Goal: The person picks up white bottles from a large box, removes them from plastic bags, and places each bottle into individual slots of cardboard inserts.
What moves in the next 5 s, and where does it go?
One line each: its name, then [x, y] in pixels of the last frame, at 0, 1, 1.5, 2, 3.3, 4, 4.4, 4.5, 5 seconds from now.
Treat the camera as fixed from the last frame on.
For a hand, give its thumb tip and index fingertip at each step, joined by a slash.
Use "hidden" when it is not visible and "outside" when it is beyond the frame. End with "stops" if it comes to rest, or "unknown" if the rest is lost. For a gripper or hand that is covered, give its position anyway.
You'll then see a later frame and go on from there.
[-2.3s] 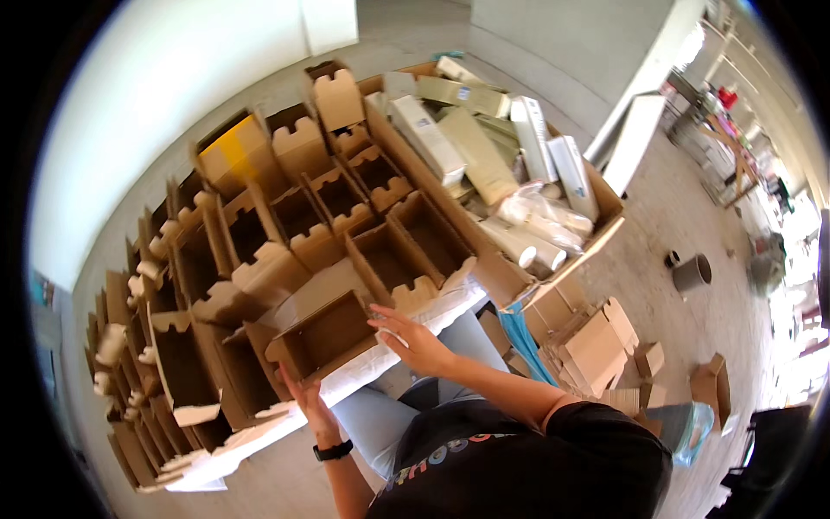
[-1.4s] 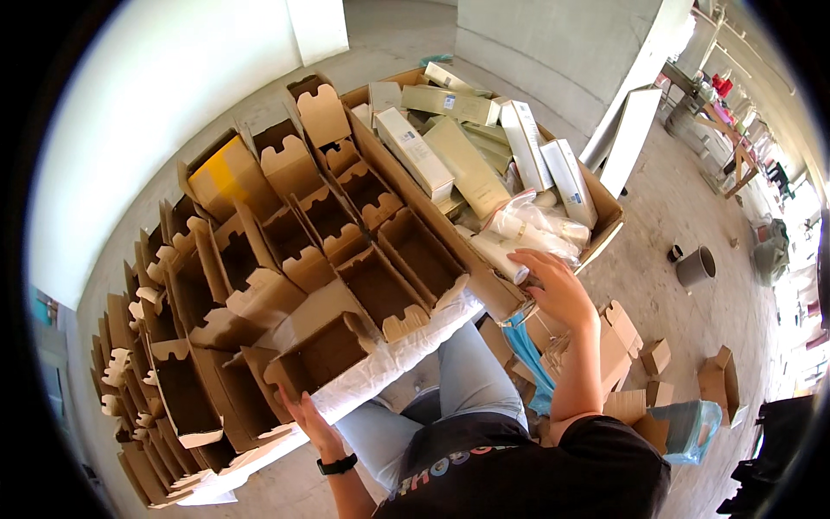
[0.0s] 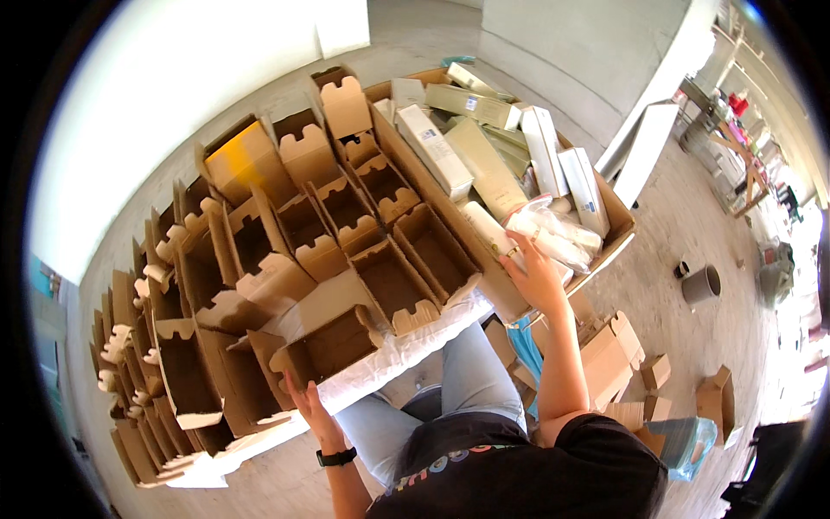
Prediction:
white bottle with gold band: [493, 234] [343, 350] [333, 358] [340, 354] stops
left hand: [310, 384]/[287, 369] [333, 375]/[295, 356] [325, 381]/[292, 366] [326, 385]/[295, 368] [326, 380]/[298, 363] [327, 381]/[297, 363] [329, 382]/[299, 364] [330, 383]/[299, 365] [345, 391]/[300, 378]
right hand: [504, 260]/[513, 232] [362, 356]/[344, 344] [352, 345]/[336, 334] [384, 328]/[378, 307] [378, 332]/[365, 291] [378, 327]/[369, 300] [374, 316]/[371, 305] stops

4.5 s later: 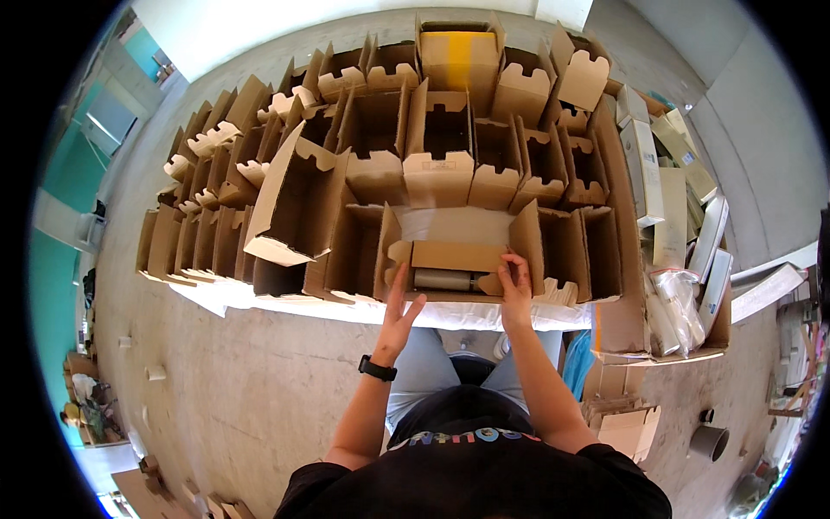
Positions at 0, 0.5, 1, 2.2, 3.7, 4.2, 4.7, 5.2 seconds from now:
open cardboard box with notched flaps: [453, 270] [456, 269] [456, 267] [447, 246] [400, 272] [468, 271] [371, 235] [341, 242]
narrow open cardboard box: [600, 253] [600, 253] [600, 253] [600, 253] [600, 253] [594, 251] [498, 253] [479, 240]
left hand: [424, 299]/[402, 265] [431, 315]/[397, 277] [428, 287]/[399, 263] [469, 307]/[414, 270] [363, 330]/[371, 309] [417, 309]/[428, 291] [345, 300]/[353, 271] [321, 301]/[332, 271]
right hand: [501, 268]/[503, 257] [501, 267]/[502, 258] [502, 267]/[502, 257] [481, 319]/[488, 288] [475, 321]/[474, 306] [562, 294]/[581, 284] [485, 307]/[496, 318] [483, 318]/[504, 293]

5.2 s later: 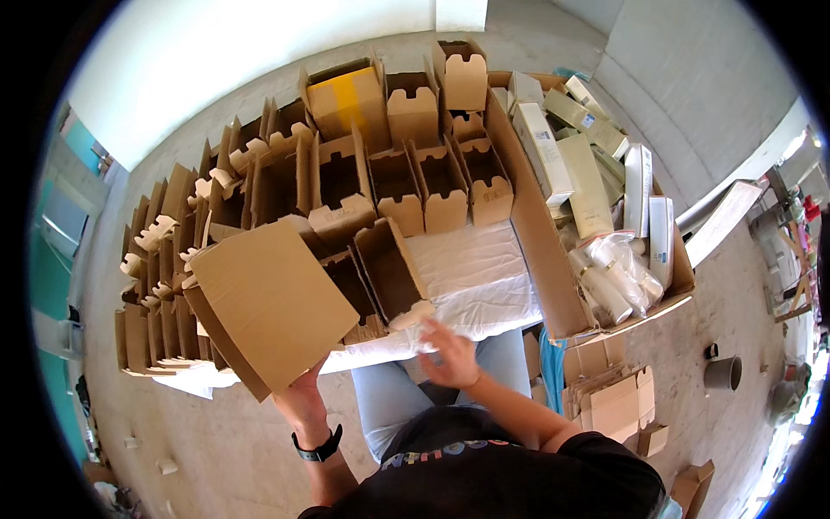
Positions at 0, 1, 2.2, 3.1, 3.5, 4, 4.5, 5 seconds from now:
open cardboard box with notched flaps: [270, 306] [414, 170] [481, 168] stops
small open cardboard box: [484, 178] [503, 289] [505, 306] [491, 277] [483, 277] [475, 279] [469, 276] [465, 278]
left hand: [266, 361]/[271, 333] [383, 221]/[404, 210] [468, 266]/[459, 239] [495, 328]/[470, 291] [449, 317]/[457, 295] [478, 323]/[445, 287] [474, 335]/[441, 287] [471, 332]/[439, 284]
right hand: [422, 342]/[430, 314] [497, 337]/[501, 332] [503, 362]/[501, 340] [488, 338]/[491, 311] [486, 344]/[485, 317] [509, 357]/[492, 337] [466, 301]/[460, 271] [445, 261]/[448, 227]

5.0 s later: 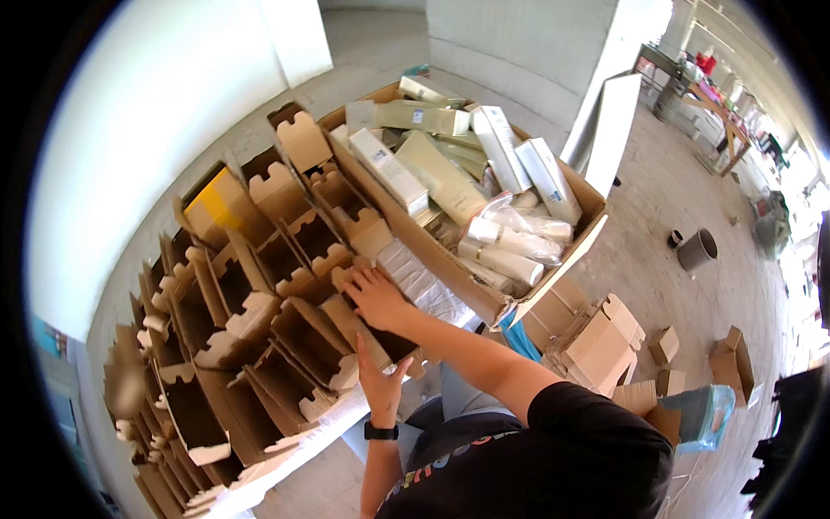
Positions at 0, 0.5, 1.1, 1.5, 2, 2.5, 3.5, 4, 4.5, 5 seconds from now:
small open cardboard box: [376, 318] [383, 318] [380, 320] [380, 320] [382, 318] [374, 307] [370, 301] stops
white bottle in clear zip bag: [516, 236] [507, 233] [494, 230] [503, 226] [517, 214] [526, 241] [391, 381] [380, 388] [383, 393] [388, 381]
left hand: [411, 359]/[360, 333] [411, 362]/[359, 336] [410, 360]/[358, 335] [415, 359]/[362, 334] [412, 358]/[359, 333] [401, 338]/[352, 317] [386, 378]/[377, 357] [373, 378]/[359, 368] [380, 378]/[370, 377] [370, 371]/[360, 366]
right hand: [358, 309]/[344, 279] [517, 252]/[517, 237] [495, 244]/[505, 221] [509, 235]/[516, 210] [521, 219]/[535, 194] [525, 240]/[559, 209] [394, 352]/[388, 336] [402, 337]/[402, 335] [389, 366]/[387, 363] [394, 342]/[394, 337]

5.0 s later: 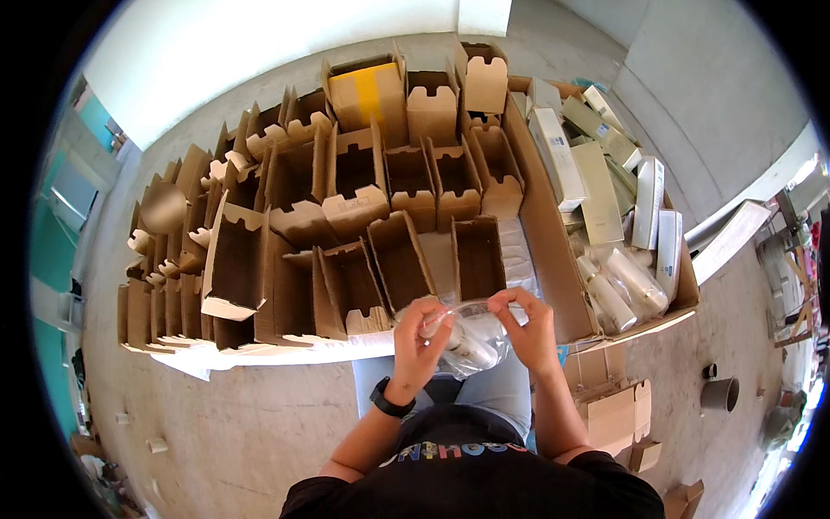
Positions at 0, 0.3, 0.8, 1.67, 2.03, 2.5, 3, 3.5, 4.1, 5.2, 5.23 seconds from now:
white bottle in clear zip bag: [464, 340] [467, 341] [469, 340] [462, 352] [458, 352] [458, 347] [462, 344] [467, 341] [465, 347] [425, 345] [425, 345]
left hand: [450, 321]/[444, 311] [448, 310]/[446, 306] [445, 312]/[442, 308] [462, 334]/[458, 324] [464, 334]/[460, 328] [451, 334]/[446, 328] [454, 330]/[443, 327] [458, 332]/[448, 327] [463, 335]/[453, 330] [410, 317]/[397, 303] [407, 316]/[395, 303]
right hand: [491, 309]/[493, 304] [498, 289]/[494, 288] [494, 292]/[491, 287] [475, 337]/[480, 330] [473, 334]/[479, 332] [480, 329]/[485, 328] [498, 322]/[502, 317] [506, 317]/[510, 311] [487, 328]/[491, 322] [434, 382]/[440, 320] [432, 387]/[436, 322]

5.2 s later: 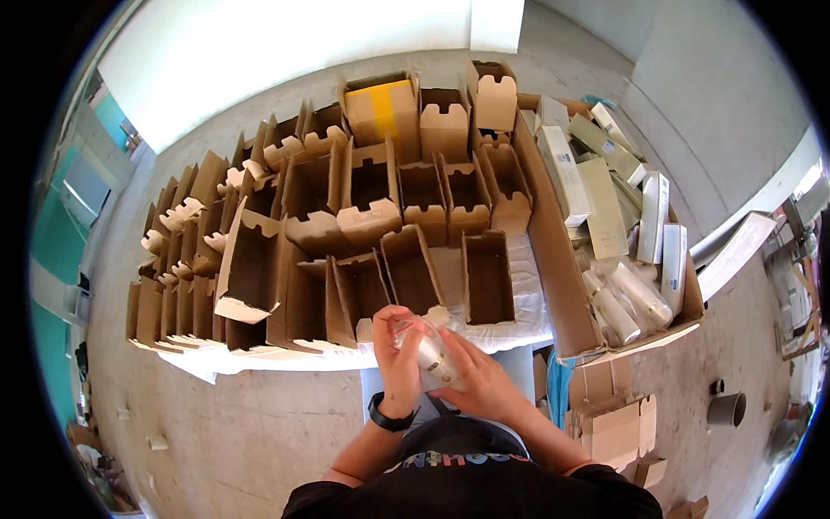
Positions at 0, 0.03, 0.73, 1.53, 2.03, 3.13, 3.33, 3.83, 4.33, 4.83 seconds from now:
white bottle in clear zip bag: [432, 354] [432, 354] [523, 302] [491, 288] [484, 281] [475, 278] [473, 274] [477, 295] hidden hidden
left hand: [418, 326]/[406, 313] [415, 325]/[404, 312] [471, 337]/[467, 306] [486, 355]/[478, 329] [485, 354]/[470, 320] [483, 356]/[469, 318] [484, 357]/[466, 318] [479, 357]/[468, 320] [476, 348]/[462, 309] [477, 343]/[471, 308]
right hand: [440, 390]/[447, 329] [437, 395]/[443, 331] [519, 337]/[533, 300] [492, 295]/[498, 278] [483, 301]/[492, 273] [470, 313]/[475, 289] [476, 300]/[479, 270] [486, 279]/[478, 250] [482, 281]/[478, 252] [490, 282]/[488, 256]

